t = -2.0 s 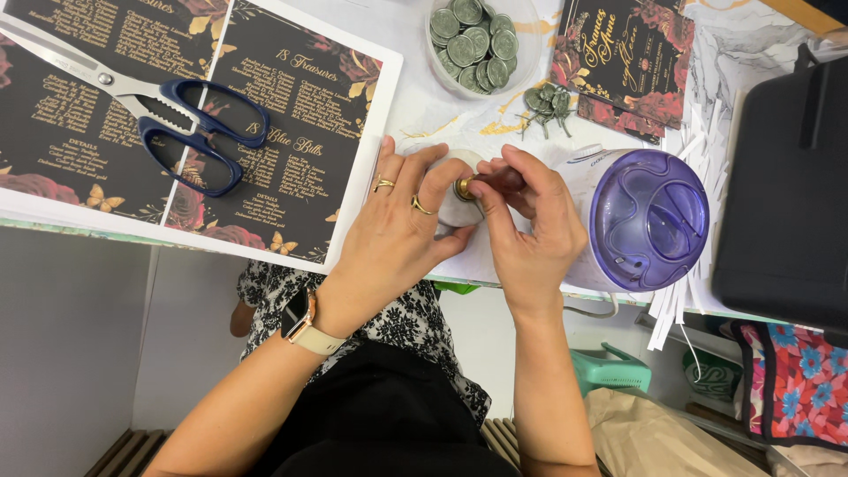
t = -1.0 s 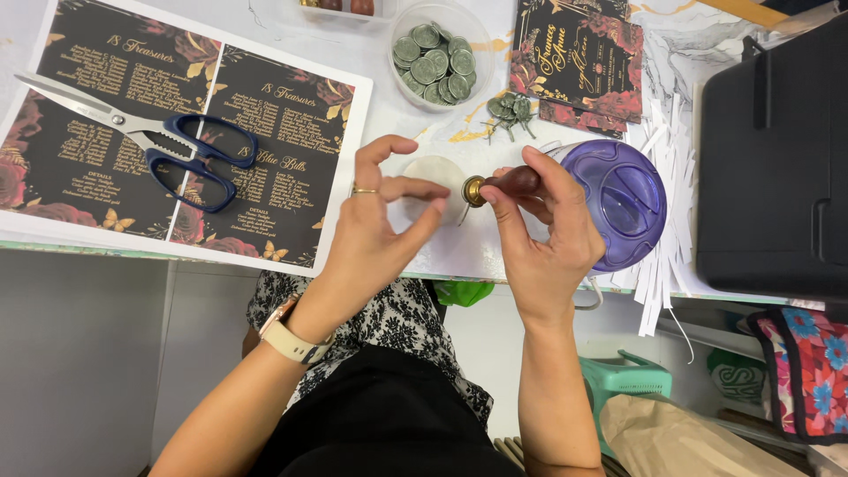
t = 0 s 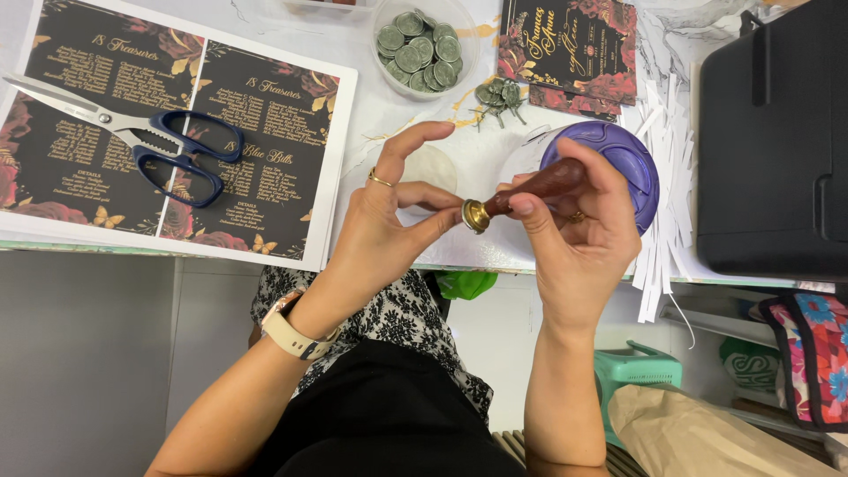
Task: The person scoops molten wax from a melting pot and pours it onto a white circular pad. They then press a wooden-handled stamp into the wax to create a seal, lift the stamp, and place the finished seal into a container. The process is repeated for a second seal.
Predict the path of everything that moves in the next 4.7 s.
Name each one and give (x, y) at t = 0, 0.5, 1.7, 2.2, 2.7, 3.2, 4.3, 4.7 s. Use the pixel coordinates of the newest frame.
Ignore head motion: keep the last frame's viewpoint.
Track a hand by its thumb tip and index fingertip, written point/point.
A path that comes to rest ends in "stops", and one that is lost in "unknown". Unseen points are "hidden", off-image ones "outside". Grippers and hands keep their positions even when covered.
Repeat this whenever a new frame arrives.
wooden-handled brass wax stamp: (522, 195) (545, 225) (439, 179) (450, 184) (445, 180) (448, 167) (429, 172) (430, 173)
round green wax seal: (466, 216) (502, 223) (416, 186) (414, 168) (411, 157) (409, 140) (402, 147) (404, 153)
left hand: (465, 217)/(445, 131) (496, 90)/(578, 41) (371, 143)/(361, 93) (385, 153)/(381, 108) (379, 139)/(379, 97) (385, 153)/(371, 99) (396, 154)/(370, 94) (400, 167)/(367, 99)
right hand: (518, 191)/(562, 149) (539, 230)/(577, 202) (438, 185)/(448, 148) (442, 192)/(477, 181) (442, 184)/(470, 182) (454, 183)/(476, 168) (436, 186)/(446, 184) (436, 186)/(451, 188)

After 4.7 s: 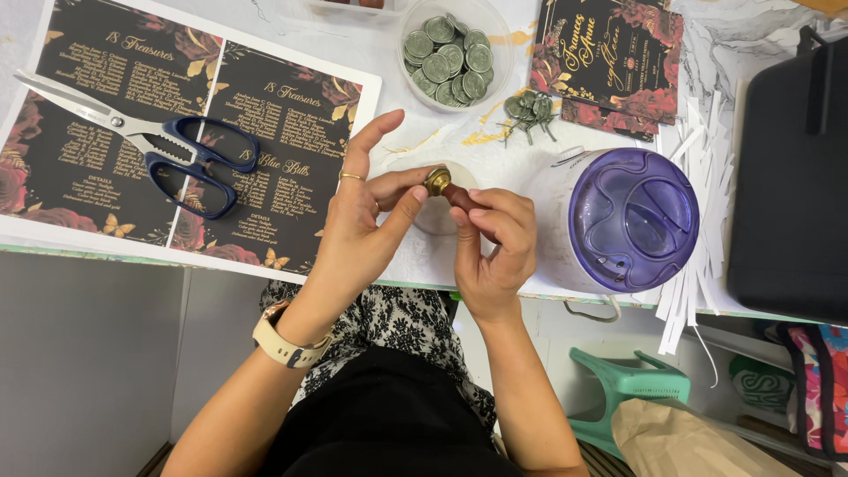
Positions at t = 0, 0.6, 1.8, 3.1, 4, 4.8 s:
right hand: (463, 212)/(480, 218) (458, 213)/(469, 221) (469, 205)/(495, 206) (454, 214)/(472, 226) (455, 215)/(478, 227) (445, 223)/(466, 217)

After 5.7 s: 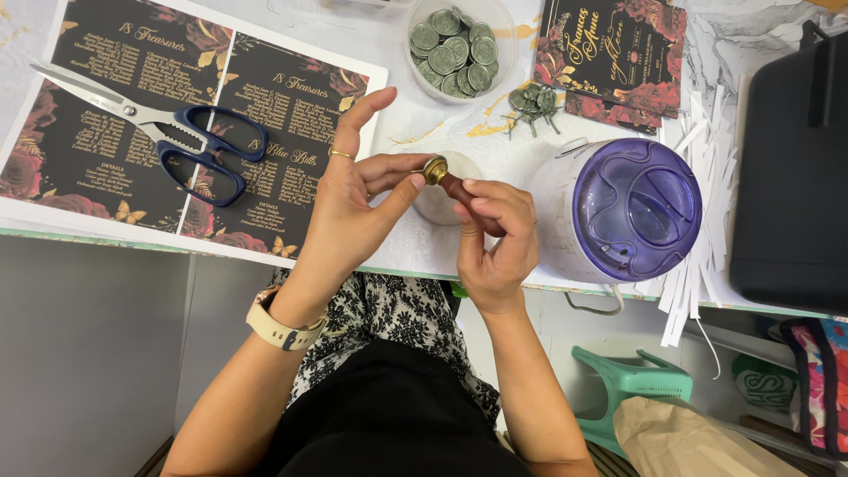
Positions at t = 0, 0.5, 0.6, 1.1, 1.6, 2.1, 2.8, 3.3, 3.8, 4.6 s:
wooden-handled brass wax stamp: (460, 193) (454, 194) (452, 193) (501, 215) (495, 195) (493, 179) (510, 165) stops
round green wax seal: (429, 166) (427, 166) (422, 165) (422, 159) (422, 171) (415, 171) (450, 66) hidden hidden hidden
translucent purple pot lid: (637, 209) (637, 209) (637, 209) (637, 209) (637, 209) (637, 209) (637, 209) (637, 209) (637, 209) (667, 202)
left hand: (423, 179)/(389, 95) (422, 169)/(387, 97) (417, 165)/(383, 96) (408, 157)/(377, 99) (420, 174)/(370, 93) (412, 175)/(366, 90) (438, 65)/outside (430, 35)/outside (404, 85)/outside (455, 198)/(466, 147)
right hand: (465, 203)/(478, 206) (463, 205)/(471, 213) (461, 207)/(473, 214) (506, 237)/(524, 260) (502, 207)/(512, 205) (499, 192)/(500, 181) (502, 187)/(525, 164) (499, 218)/(498, 217) (656, 243)/(678, 237) (621, 229)/(690, 168)

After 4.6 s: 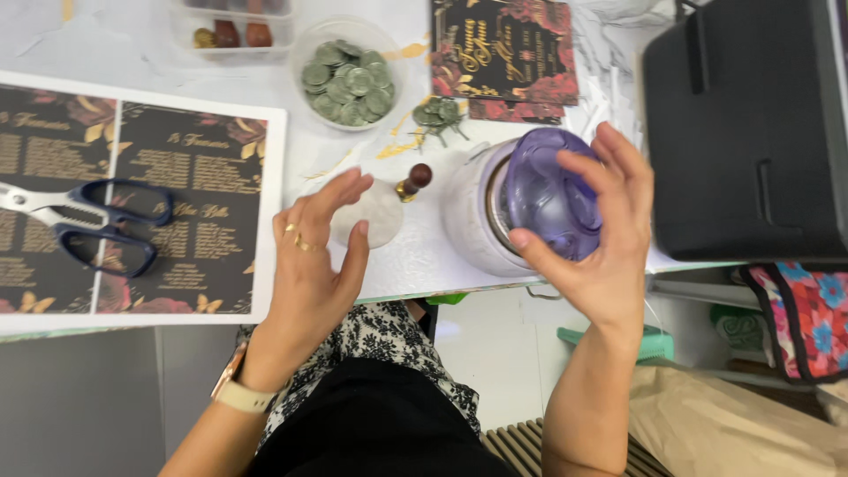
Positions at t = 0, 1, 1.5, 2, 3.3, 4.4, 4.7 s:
white circular pad: (367, 213) (368, 235) (485, 292) (492, 296) (493, 300) stops
translucent purple pot lid: (554, 195) (594, 157) stops
metal spoon: hidden (551, 234) (554, 220) (568, 206) (555, 203) (579, 187) (555, 216)
left hand: (360, 225)/(355, 178) (400, 268)/(352, 212) (499, 341)/(468, 289) (506, 347)/(488, 286) (506, 353)/(496, 284) (511, 360)/(504, 291) (512, 359)/(504, 290)
right hand: (516, 228)/(562, 161) (574, 252)/(604, 230) (568, 223)/(571, 230) (607, 227)/(589, 213) (580, 205)/(568, 206) (613, 203)/(590, 199) (577, 244)/(560, 225)

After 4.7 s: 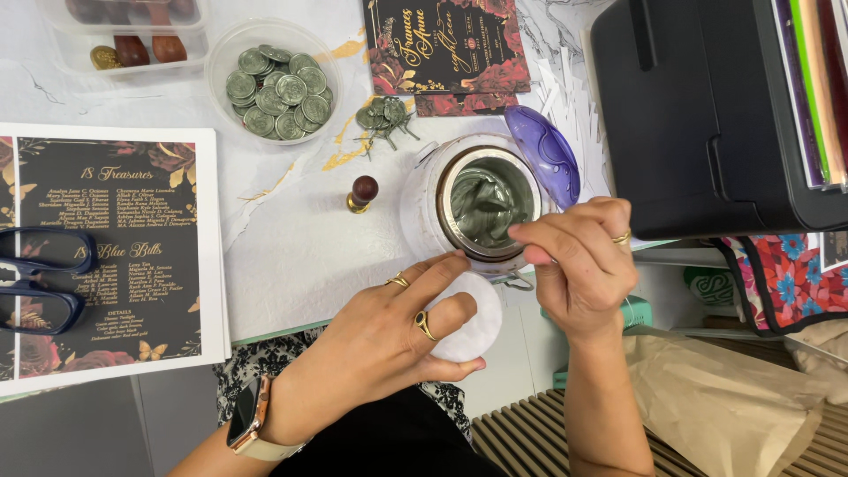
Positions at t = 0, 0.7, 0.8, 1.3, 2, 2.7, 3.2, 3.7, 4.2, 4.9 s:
white circular pad: (460, 317) (458, 317) (458, 316) (458, 315) (460, 318) (461, 316) (460, 317) (460, 317) (461, 316) (426, 260)
metal spoon: (506, 223) (508, 232) (520, 221) (533, 202) (508, 188) (521, 193) (531, 202) (561, 198) (505, 207) (589, 177)
left hand: (480, 371)/(464, 301) (478, 369)/(465, 296) (479, 369)/(459, 299) (477, 368)/(467, 295) (483, 369)/(469, 303) (484, 369)/(471, 301) (483, 366)/(470, 302) (484, 368)/(471, 302) (484, 369)/(471, 303) (460, 309)/(399, 263)
right hand: (530, 252)/(514, 230) (543, 234)/(519, 230) (550, 214)/(527, 224) (580, 198)/(544, 205) (534, 182)/(518, 188) (545, 212)/(529, 208) (569, 186)/(540, 200) (599, 226)/(573, 214) (526, 196)/(517, 213) (666, 148)/(615, 166)

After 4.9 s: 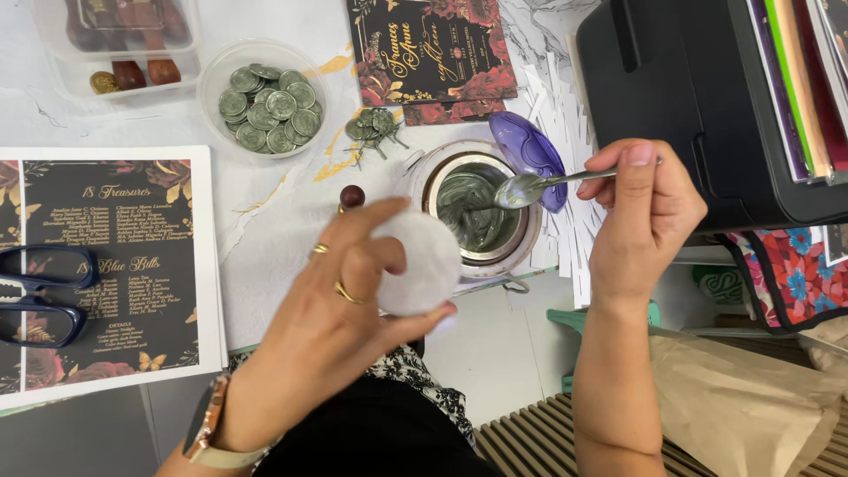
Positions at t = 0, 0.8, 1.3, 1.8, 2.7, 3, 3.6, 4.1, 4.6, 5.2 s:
white circular pad: (412, 264) (449, 197) (459, 224) (459, 228) (460, 237) (459, 238) (460, 248) (444, 245) (442, 254) (453, 268)
metal spoon: (572, 178) (614, 173) (540, 225) (546, 229) (556, 240) (556, 253) (548, 237) (519, 251) (536, 276) (554, 265)
left hand: (448, 311)/(383, 268) (467, 238)/(449, 177) (488, 270)/(452, 202) (488, 276)/(452, 207) (489, 283)/(454, 215) (489, 283)/(455, 217) (487, 299)/(456, 236) (479, 294)/(439, 227) (478, 298)/(433, 239) (484, 320)/(443, 257)
right hand: (645, 146)/(598, 166) (722, 139)/(654, 159) (589, 259)/(553, 233) (601, 263)/(565, 236) (619, 277)/(579, 244) (615, 288)/(575, 256) (600, 259)/(567, 237) (573, 283)/(541, 252) (599, 323)/(565, 281) (612, 300)/(576, 268)

